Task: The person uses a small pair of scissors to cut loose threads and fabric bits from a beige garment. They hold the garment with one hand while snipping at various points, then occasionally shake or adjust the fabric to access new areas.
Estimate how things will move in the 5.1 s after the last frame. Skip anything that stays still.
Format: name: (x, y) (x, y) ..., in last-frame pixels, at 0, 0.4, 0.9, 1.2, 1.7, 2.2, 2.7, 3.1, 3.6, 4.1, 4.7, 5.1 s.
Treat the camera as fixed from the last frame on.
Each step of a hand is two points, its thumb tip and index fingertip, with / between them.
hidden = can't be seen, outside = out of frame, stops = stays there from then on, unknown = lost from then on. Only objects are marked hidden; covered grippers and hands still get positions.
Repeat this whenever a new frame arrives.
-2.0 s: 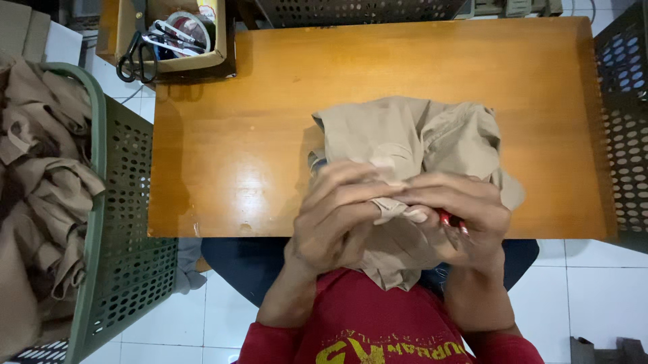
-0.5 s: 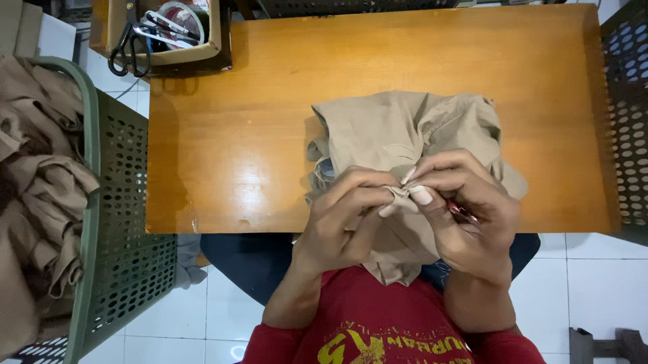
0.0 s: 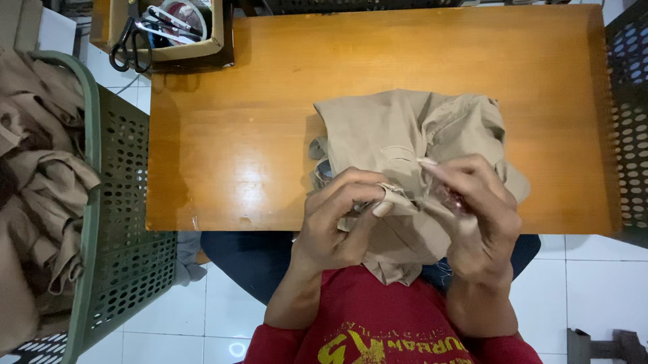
small red thread snips: (453, 199) (435, 200) (442, 208) (444, 210) (439, 205) (440, 209) (442, 207) (443, 206) (440, 204) (444, 209) (459, 217) (454, 216)
left hand: (386, 204)/(388, 196) (393, 202)/(407, 206) (402, 215)/(419, 216) (400, 211)/(420, 215) (401, 209)/(418, 211) (405, 209)/(418, 212) (403, 208)/(417, 211) (407, 210)/(419, 212) (400, 210)/(418, 211) (393, 209)/(401, 203) (396, 216)/(406, 209) (391, 218)/(396, 211)
right hand: (455, 212)/(430, 169) (442, 205)/(437, 183) (444, 217)/(442, 191) (448, 218)/(444, 192) (447, 209)/(442, 188) (443, 212)/(442, 192) (443, 213)/(446, 193) (440, 211)/(445, 196) (440, 206)/(442, 193) (449, 215)/(452, 198) (420, 225)/(435, 188) (416, 196)/(417, 199)

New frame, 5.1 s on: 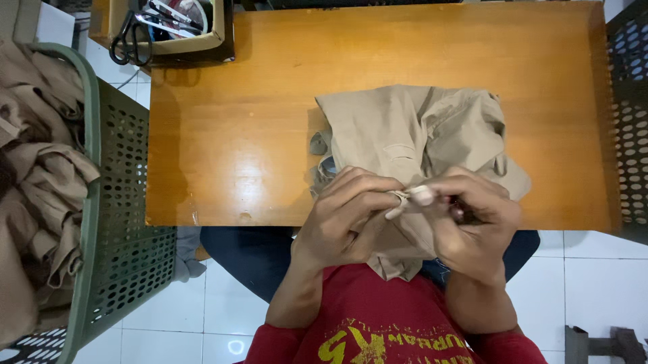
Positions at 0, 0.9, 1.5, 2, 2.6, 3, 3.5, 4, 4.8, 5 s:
small red thread snips: (457, 209) (500, 214) (451, 209) (448, 190) (444, 188) (444, 191) (436, 195) (451, 188) (408, 199) (401, 200)
left hand: (394, 211)/(399, 204) (385, 209)/(397, 203) (394, 207)/(397, 203) (390, 201)/(384, 184) (390, 198)/(395, 185) (392, 201)/(396, 187) (392, 203)/(396, 187) (380, 197)/(384, 193) (324, 182)/(309, 189) (323, 201)/(317, 217)
right hand: (419, 190)/(419, 193) (459, 193)/(467, 195) (409, 199)/(413, 193) (424, 187)/(418, 177) (426, 198)/(428, 178) (426, 200)/(429, 184) (423, 201)/(426, 186) (439, 220)/(438, 168) (367, 198)/(373, 182) (352, 203)/(357, 181)

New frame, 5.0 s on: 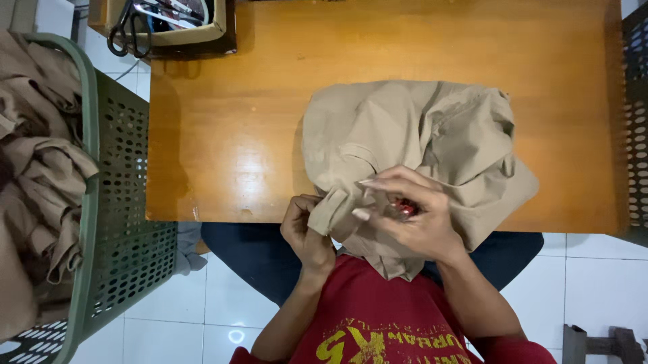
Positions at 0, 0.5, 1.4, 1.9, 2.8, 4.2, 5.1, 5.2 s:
beige trousers: (417, 157) (412, 160) (410, 167) (408, 160) (414, 173) (403, 165) (421, 164) (424, 163)
small red thread snips: (404, 207) (418, 209) (362, 288) (394, 220) (547, 207) (421, 259) (462, 211) (444, 216)
left hand: (324, 204)/(318, 220) (343, 200)/(333, 216) (334, 186)/(336, 186) (355, 179)/(346, 171) (331, 132)/(336, 121) (294, 102)/(290, 106) (404, 185)/(422, 162) (404, 197)/(417, 184)
right hand: (354, 209)/(359, 187) (378, 205)/(378, 208) (340, 301)/(348, 295) (354, 211)/(382, 174) (543, 164)/(538, 165) (400, 243)/(408, 234) (418, 204)/(442, 167) (416, 200)/(421, 176)

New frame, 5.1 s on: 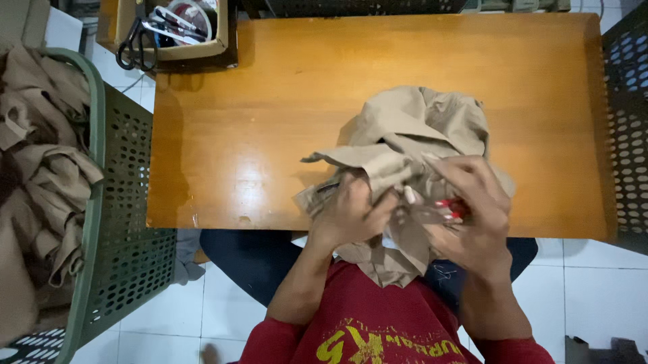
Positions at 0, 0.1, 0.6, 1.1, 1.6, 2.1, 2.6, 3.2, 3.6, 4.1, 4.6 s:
small red thread snips: (449, 209) (432, 214) (435, 234) (423, 227) (410, 232) (411, 232) (429, 223) (404, 233) (404, 232) (430, 225) (435, 227)
left hand: (395, 186)/(412, 165) (395, 197)/(407, 185) (398, 204)/(381, 216) (380, 187)/(366, 218) (375, 191)/(379, 215) (383, 206)/(389, 210) (380, 206)/(385, 219) (377, 206)/(386, 213) (385, 199)/(379, 211) (386, 207)/(386, 221) (394, 197)/(395, 198)
right hand: (408, 204)/(429, 168) (406, 200)/(410, 177) (409, 201)/(411, 206) (399, 208)/(410, 206) (396, 220)/(396, 210) (388, 208)/(392, 209) (404, 205)/(394, 197) (392, 211)/(382, 198) (394, 212)/(389, 196) (406, 199)/(402, 196) (408, 203)/(411, 187)

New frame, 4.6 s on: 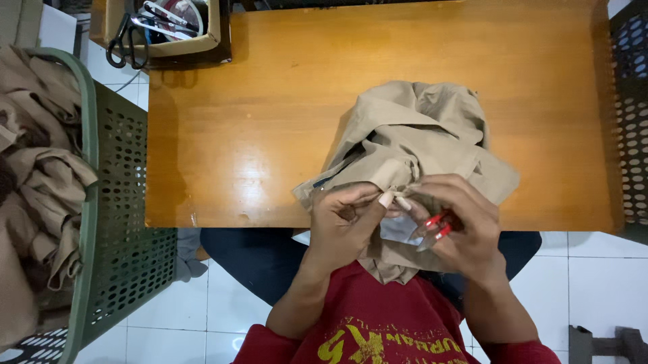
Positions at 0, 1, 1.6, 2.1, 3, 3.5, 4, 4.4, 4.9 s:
small red thread snips: (434, 227) (412, 239) (448, 214) (448, 207) (467, 190) (432, 187) stops
left hand: (392, 197)/(393, 197) (382, 191)/(375, 173) (394, 186)/(379, 172) (404, 188)/(382, 162) (404, 185)/(384, 164) (416, 194)/(393, 175) stops
right hand: (406, 203)/(409, 186) (393, 197)/(393, 209) (409, 185)/(421, 179) (415, 172)/(408, 174) (478, 196)/(450, 144) (427, 192)/(429, 171) (427, 191)/(425, 174) stops

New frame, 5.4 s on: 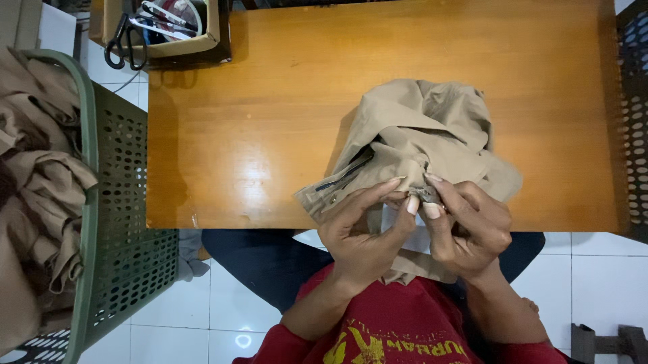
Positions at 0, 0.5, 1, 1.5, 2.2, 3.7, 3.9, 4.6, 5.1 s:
small red thread snips: (430, 194) (430, 194) (428, 194) (429, 195) (430, 195) (436, 204) (466, 206) (433, 214) (367, 298)
left hand: (417, 201)/(397, 181) (416, 199)/(395, 179) (412, 198)/(393, 180) (411, 199)/(391, 180) (411, 199)/(391, 179) (410, 200)/(391, 184) (406, 205)/(388, 187) (393, 199)/(379, 179) (365, 167)/(353, 145)
right hand: (431, 193)/(427, 177) (432, 195)/(427, 181) (429, 194)/(425, 179) (427, 196)/(424, 179) (429, 194)/(422, 179) (431, 203)/(427, 179) (440, 208)/(441, 179) (408, 183)/(408, 186) (346, 317)/(349, 310)

